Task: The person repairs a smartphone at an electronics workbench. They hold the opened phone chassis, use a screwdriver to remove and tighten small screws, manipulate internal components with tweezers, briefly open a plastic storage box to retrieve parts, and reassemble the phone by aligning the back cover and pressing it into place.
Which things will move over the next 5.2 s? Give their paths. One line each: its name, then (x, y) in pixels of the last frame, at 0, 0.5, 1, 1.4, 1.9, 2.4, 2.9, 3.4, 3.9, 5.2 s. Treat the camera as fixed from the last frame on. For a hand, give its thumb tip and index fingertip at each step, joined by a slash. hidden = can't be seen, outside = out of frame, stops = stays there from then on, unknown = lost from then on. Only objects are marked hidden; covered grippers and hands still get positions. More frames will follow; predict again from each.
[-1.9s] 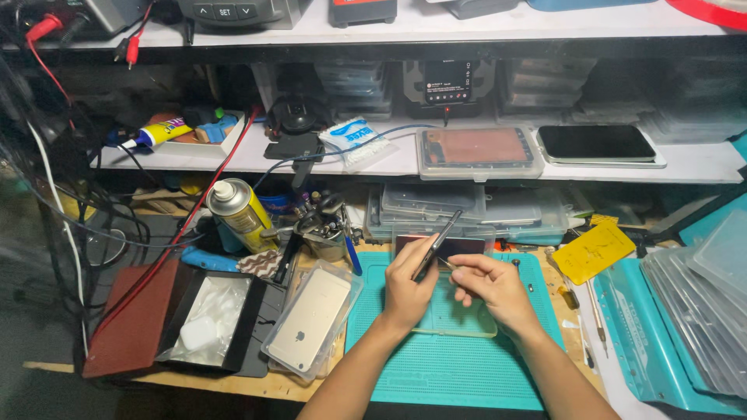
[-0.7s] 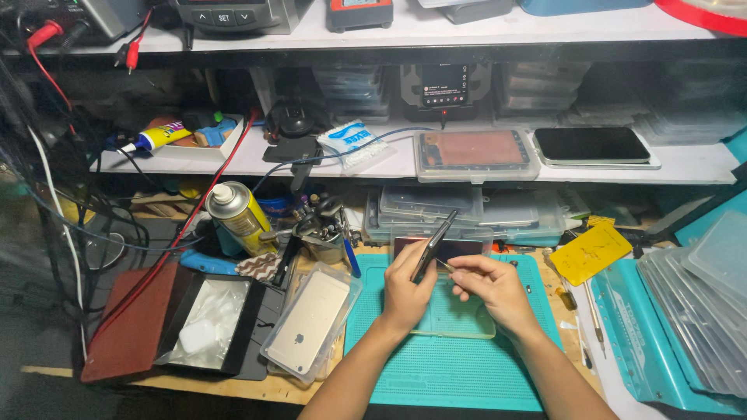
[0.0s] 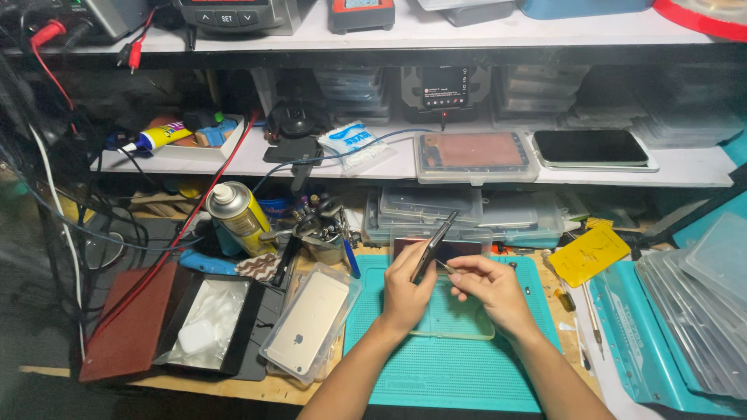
opened smartphone chassis: (434, 246) (435, 246) (434, 246) (430, 243) (409, 239) (375, 230) (373, 229) (385, 229) (422, 253) (450, 259)
small precision screwdriver: (452, 271) (459, 279) (452, 270) (452, 271) (464, 273) (460, 288) (460, 268) (453, 258) (495, 263) (495, 301)
left hand: (432, 262)/(433, 239) (432, 260)/(433, 240) (433, 261)/(433, 239) (432, 262)/(434, 250) (425, 259)/(434, 246) (394, 242)/(397, 234) (394, 243)/(388, 231) (404, 247)/(389, 228) (418, 247)/(428, 244) (380, 229)/(429, 230)
right hand: (457, 275)/(448, 264) (460, 271)/(447, 266) (458, 277)/(450, 265) (458, 277)/(451, 265) (459, 279)/(453, 264) (464, 283)/(446, 269) (452, 280)/(449, 275) (450, 275)/(449, 269) (484, 263)/(483, 253) (499, 244)/(490, 250)

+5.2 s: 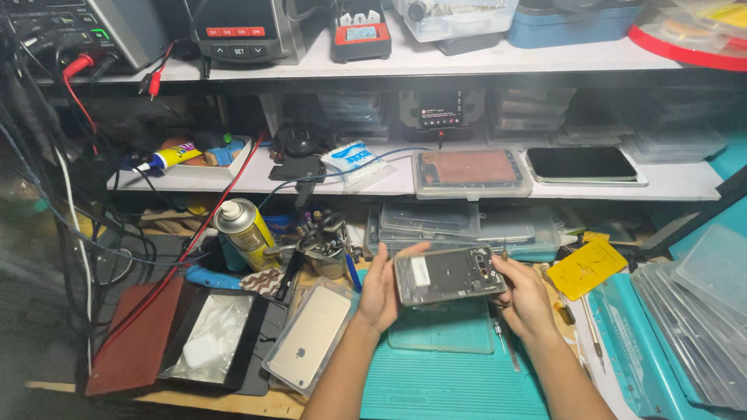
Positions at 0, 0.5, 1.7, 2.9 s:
opened smartphone chassis: (449, 274) (427, 263) (407, 261) (437, 284)
small precision screwdriver: (495, 315) (494, 269) (457, 295) (460, 304)
left hand: (381, 245)/(429, 245) (435, 277)/(447, 266) (411, 283)/(422, 297) (437, 287)/(437, 252)
right hand: (498, 259)/(489, 265) (484, 267)/(472, 268) (453, 299)/(450, 283) (458, 290)/(450, 301)

